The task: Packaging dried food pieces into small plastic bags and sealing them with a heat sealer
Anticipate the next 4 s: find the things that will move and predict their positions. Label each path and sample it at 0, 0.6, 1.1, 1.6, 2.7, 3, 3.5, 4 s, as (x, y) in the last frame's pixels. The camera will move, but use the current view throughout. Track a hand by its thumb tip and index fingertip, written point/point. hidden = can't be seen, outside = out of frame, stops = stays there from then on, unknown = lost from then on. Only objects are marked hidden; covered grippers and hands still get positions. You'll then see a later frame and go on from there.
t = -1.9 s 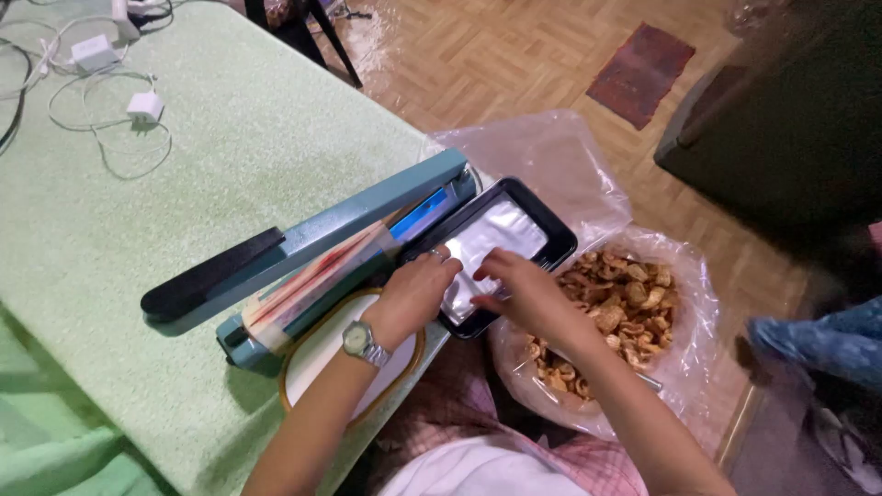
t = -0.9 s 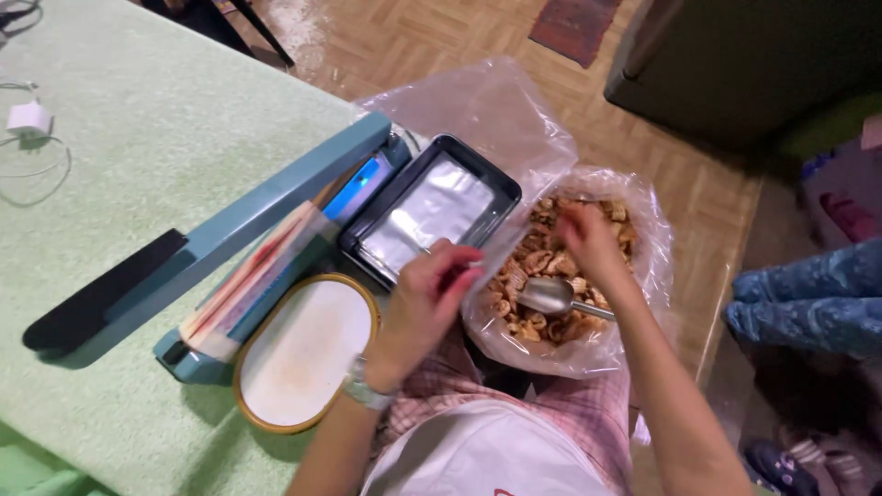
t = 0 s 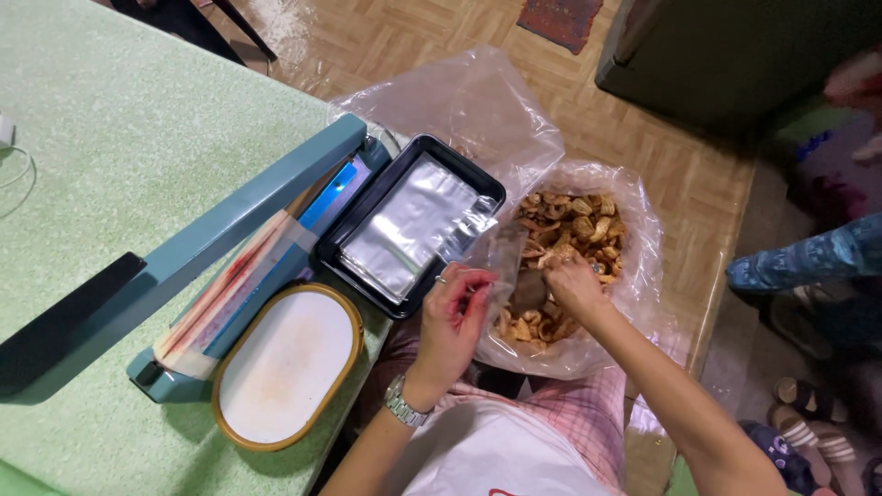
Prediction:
metal scoop: (529, 291) (529, 291) (529, 291) (529, 291) (607, 306) (602, 311) (620, 318) (615, 309)
small clear plastic bag: (496, 262) (504, 257) (499, 257) (489, 264) (522, 257) (520, 254) (528, 262) (537, 267)
left hand: (488, 284)/(494, 278) (519, 294)/(517, 285) (510, 288)/(512, 277) (484, 283)/(490, 273) (526, 281)/(533, 273) (532, 282)/(533, 274) (550, 284)/(552, 279) (548, 289)/(548, 283)
right hand: (551, 280)/(549, 276) (550, 269)/(544, 258) (540, 295)/(525, 278) (526, 293)/(516, 280) (624, 339)/(619, 314) (616, 338)/(615, 314) (644, 342)/(642, 315) (640, 332)/(635, 314)

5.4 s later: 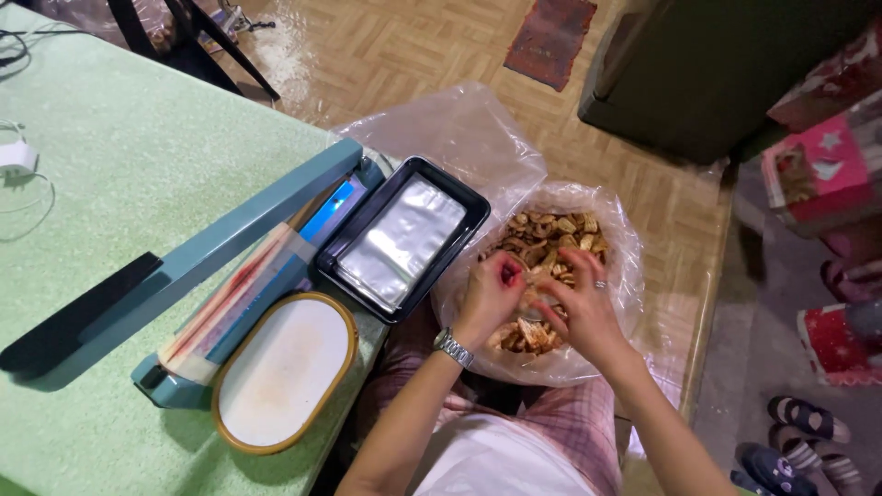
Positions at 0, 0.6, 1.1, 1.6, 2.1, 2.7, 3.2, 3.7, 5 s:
small clear plastic bag: (535, 287) (553, 317) (546, 273) (560, 266) (517, 279) (531, 297) (529, 295) (530, 295) (262, 340)
left hand: (519, 278)/(520, 274) (554, 373)/(566, 299) (550, 343)/(563, 294) (582, 350)/(540, 240) (532, 329)/(497, 251) (517, 317)/(514, 264) (527, 345)/(525, 287) (534, 350)/(508, 275) (219, 399)/(209, 347)
right hand: (531, 305)/(540, 287) (557, 284)/(556, 281) (534, 367)/(572, 252) (541, 294)/(582, 248) (579, 304)/(563, 247) (535, 315)/(526, 287) (569, 290)/(560, 272) (617, 275)/(583, 233) (327, 312)/(296, 300)

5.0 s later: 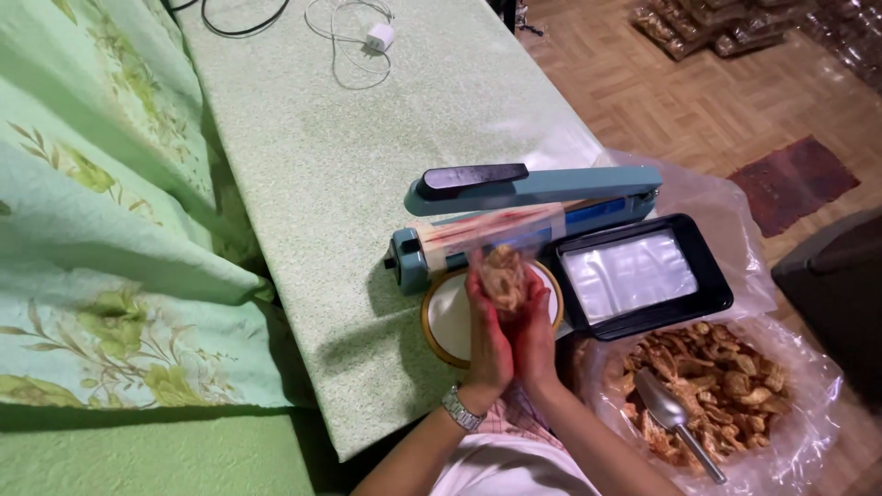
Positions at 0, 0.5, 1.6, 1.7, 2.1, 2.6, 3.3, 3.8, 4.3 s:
small clear plastic bag: (503, 276) (496, 279) (494, 296) (493, 287) stops
left hand: (485, 299)/(477, 255) (497, 276)/(502, 251) (457, 236)/(443, 238) (450, 232)/(440, 235) (467, 226)/(445, 208) (457, 233)/(453, 224) (450, 239)/(463, 220) (451, 220)/(460, 216) (457, 216)/(447, 202)
right hand: (550, 289)/(522, 262) (505, 286)/(521, 249) (509, 237)/(512, 240) (506, 234)/(500, 226) (507, 222)/(504, 220) (523, 183)/(519, 173) (422, 164)/(428, 123) (415, 178)/(423, 138) (474, 140)/(453, 108)

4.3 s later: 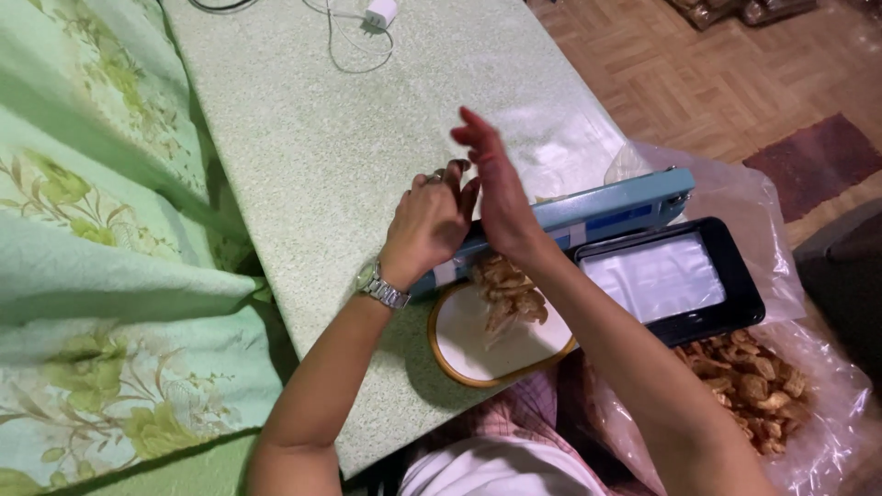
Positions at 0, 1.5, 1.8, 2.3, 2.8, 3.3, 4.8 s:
small clear plastic bag: (509, 293) (499, 284) (546, 282) (627, 322) (703, 359) outside hidden
small clear plastic bag: hidden hidden hidden hidden hidden (702, 282) (658, 289)
left hand: (465, 219)/(455, 202) (513, 167)/(486, 163) (583, 221)/(587, 160) (644, 338)/(634, 317) (726, 341)/(736, 329) (692, 330)/(692, 300) (592, 291)/(601, 295)
right hand: (489, 149)/(464, 107) (505, 281)/(504, 266) (544, 336)/(549, 294) (621, 369)/(653, 315) (676, 398)/(719, 347) outside (610, 312)/(622, 306)

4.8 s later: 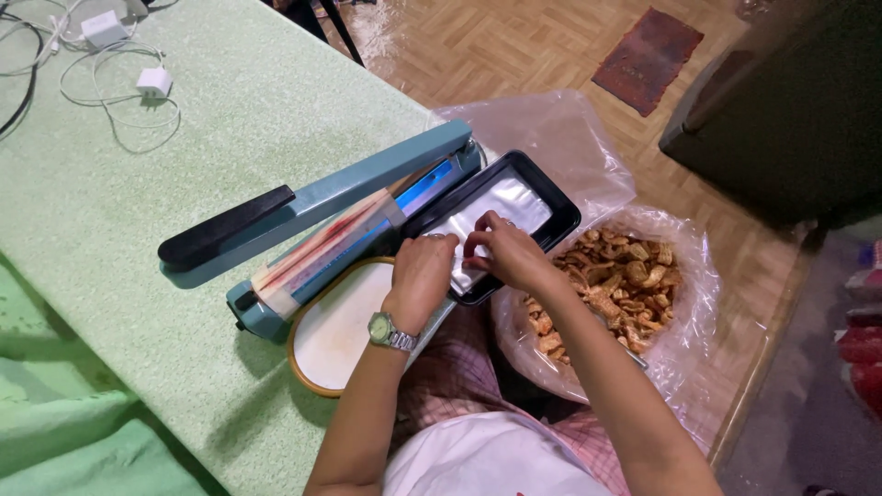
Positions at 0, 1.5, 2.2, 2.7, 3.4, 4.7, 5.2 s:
metal scoop: (634, 357) (582, 293) (587, 306) (567, 308) hidden (637, 322) (658, 317)
small clear plastic bag: (485, 231) (554, 286) (559, 287) (560, 292) (561, 273) (585, 265) (601, 279)
left hand: (442, 257)/(453, 256) (558, 295)/(553, 284) (550, 306)/(558, 297) (554, 300)/(559, 294) (552, 297)/(566, 288) (583, 290)/(587, 283) (602, 287)/(606, 286)
right hand: (465, 268)/(474, 258) (605, 310)/(603, 299) (607, 328)/(609, 330) (583, 316)/(579, 313) (564, 339)/(564, 332) (651, 370)/(655, 364) (668, 363)/(672, 356)

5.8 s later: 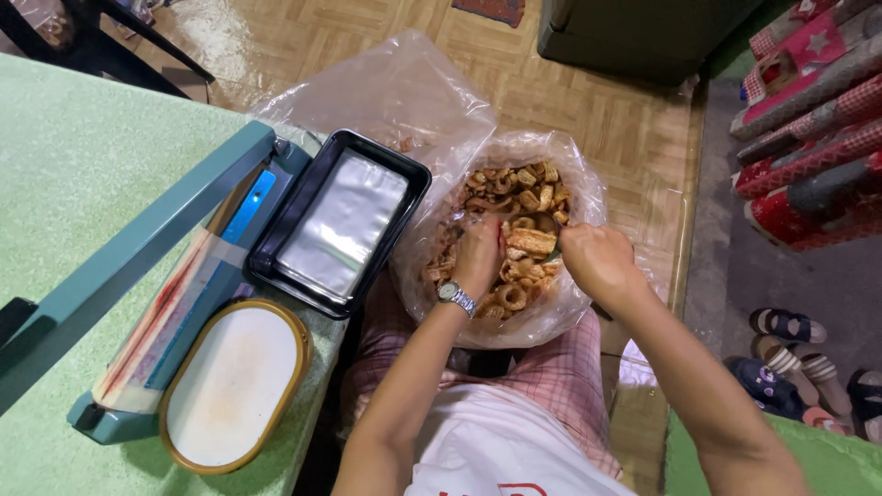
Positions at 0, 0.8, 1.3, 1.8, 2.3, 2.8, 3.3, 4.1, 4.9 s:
metal scoop: (535, 240) (544, 222) (504, 279) stops
small clear plastic bag: (496, 237) (493, 239) (495, 241) (491, 255) (508, 240) (504, 246) (490, 233) (463, 233) (483, 246)
long dried food piece: (532, 241) (514, 244) (501, 246) (505, 245) (510, 244) (516, 243) (564, 204) (557, 215) hidden
left hand: (500, 242)/(500, 238) (473, 234)/(475, 232) (479, 231)/(482, 227) (502, 267)/(506, 234) (510, 304)/(506, 246) (506, 279)/(486, 223) (488, 271)/(454, 216) (473, 268)/(455, 227) (426, 240)/(510, 247)
right hand: (576, 252)/(576, 255) (592, 244)/(593, 241) (524, 261)/(534, 232) (504, 246)/(507, 241) (544, 213)/(542, 238) (544, 245)/(544, 242) (587, 218)/(589, 210) (543, 222)/(542, 211) (535, 225)/(536, 230)

